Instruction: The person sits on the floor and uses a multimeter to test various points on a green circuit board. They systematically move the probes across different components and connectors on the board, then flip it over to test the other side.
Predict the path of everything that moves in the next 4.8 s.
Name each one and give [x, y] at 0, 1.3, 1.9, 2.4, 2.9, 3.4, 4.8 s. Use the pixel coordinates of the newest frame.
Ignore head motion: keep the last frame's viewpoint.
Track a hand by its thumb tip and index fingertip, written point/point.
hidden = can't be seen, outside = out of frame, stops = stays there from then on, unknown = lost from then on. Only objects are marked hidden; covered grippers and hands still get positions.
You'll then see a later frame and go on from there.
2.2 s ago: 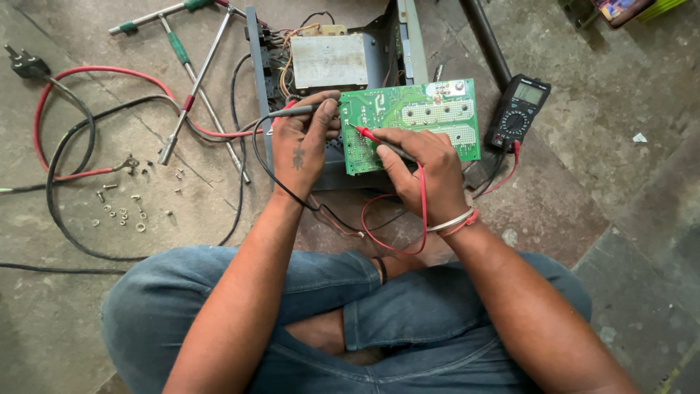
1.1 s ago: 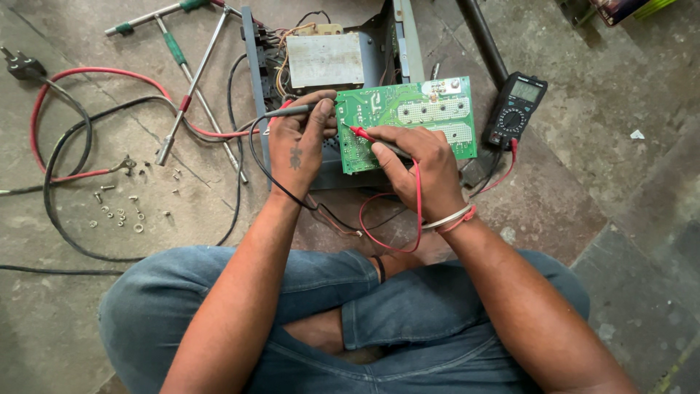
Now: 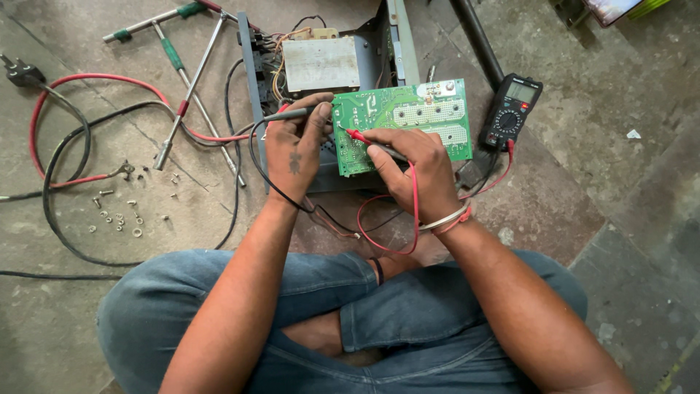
red multimeter probe: [378, 147] [392, 128] [393, 128] [395, 128] [390, 132] [394, 131] [413, 111]
black multimeter probe: [295, 113] [295, 114] [294, 114] [295, 114] [296, 114] [303, 117] [337, 87]
left hand: [326, 106]/[331, 97] [323, 104]/[327, 91] [323, 103]/[329, 90] [323, 104]/[328, 90] [324, 104]/[328, 91] [332, 108]/[326, 91] [358, 90]/[356, 73]
right hand: [370, 152]/[367, 135] [388, 131]/[387, 115] [389, 130]/[388, 117] [389, 130]/[390, 117] [385, 136]/[384, 120] [390, 135]/[387, 118] [409, 112]/[408, 98]

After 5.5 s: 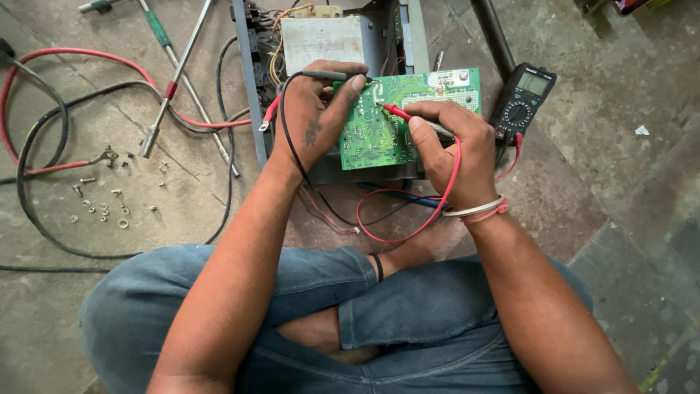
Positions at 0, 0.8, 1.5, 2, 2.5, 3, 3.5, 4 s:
red multimeter probe: [418, 120] [418, 122] [418, 124] [416, 124] [430, 113] [425, 118] [421, 120] [419, 119]
black multimeter probe: [334, 76] [330, 76] [338, 80] [342, 80] [342, 77] [350, 85] stops
left hand: [359, 81]/[361, 69] [356, 80]/[359, 72] [360, 85]/[361, 73] [363, 85]/[362, 75] [365, 86]/[363, 72] stops
right hand: [414, 121]/[410, 109] [414, 123]/[410, 111] [415, 124]/[410, 113] [414, 126]/[409, 114] [428, 114]/[425, 100] [422, 120]/[418, 106] [417, 122]/[414, 107] [414, 121]/[411, 108]

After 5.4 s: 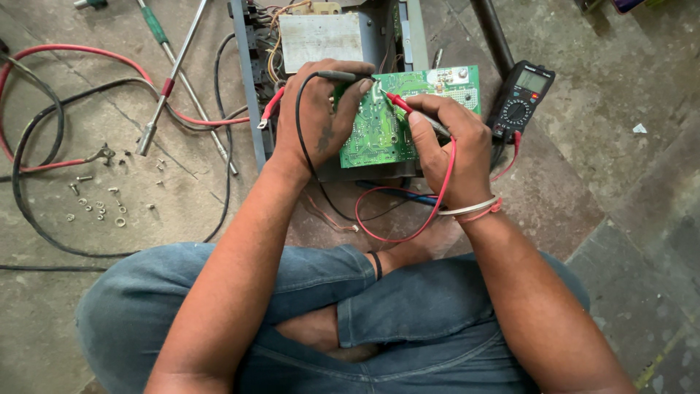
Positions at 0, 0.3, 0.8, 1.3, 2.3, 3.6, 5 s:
red multimeter probe: [418, 114] [417, 114] [419, 118] [435, 123] [420, 128] [417, 127] [414, 131]
left hand: [366, 85]/[366, 70] [366, 85]/[366, 70] [366, 88]/[368, 72] [366, 102]/[369, 87] [368, 100]/[370, 89] [367, 97]/[367, 85] [366, 96]/[363, 86]
right hand: [416, 113]/[412, 101] [414, 114]/[412, 101] [417, 117]/[413, 107] [428, 117]/[429, 110] [412, 125]/[412, 116] [409, 123]/[411, 116] [405, 127]/[407, 122]

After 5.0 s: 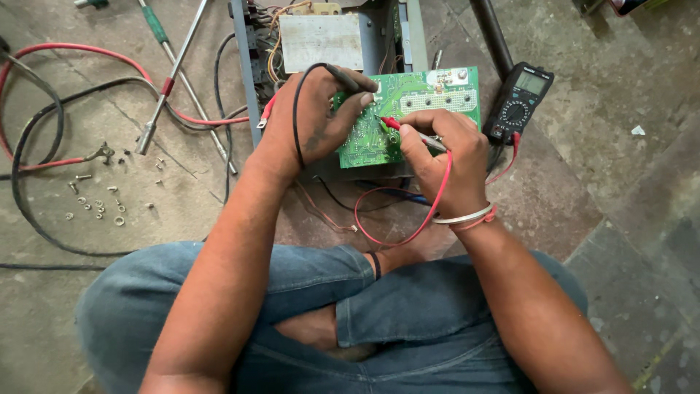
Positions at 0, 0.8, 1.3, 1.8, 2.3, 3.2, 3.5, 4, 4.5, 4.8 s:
black multimeter probe: [348, 81] [343, 79] [342, 79] [343, 79] [340, 76] [340, 75] [340, 82] [335, 76] stops

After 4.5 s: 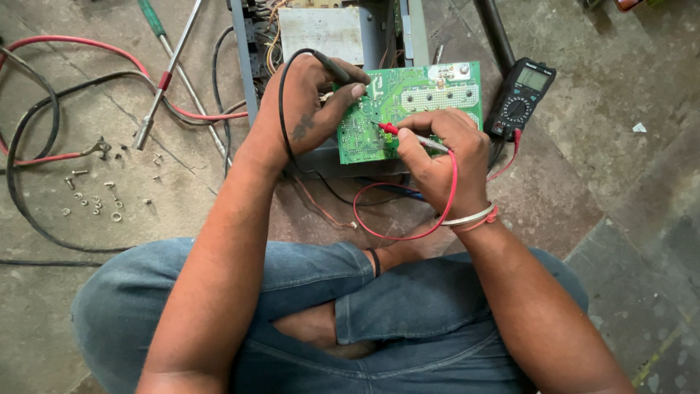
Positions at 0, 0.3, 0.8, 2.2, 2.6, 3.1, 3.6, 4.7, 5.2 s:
black multimeter probe: [337, 71] [336, 69] [339, 70] [336, 65] [336, 65] [336, 66] [331, 85] stops
left hand: [360, 88]/[362, 80] [357, 87]/[359, 78] [360, 89]/[362, 80] [357, 85]/[361, 78] [358, 85]/[360, 76] [357, 85]/[361, 76] [349, 114]/[358, 104] [345, 125]/[351, 112] [348, 125]/[353, 112]

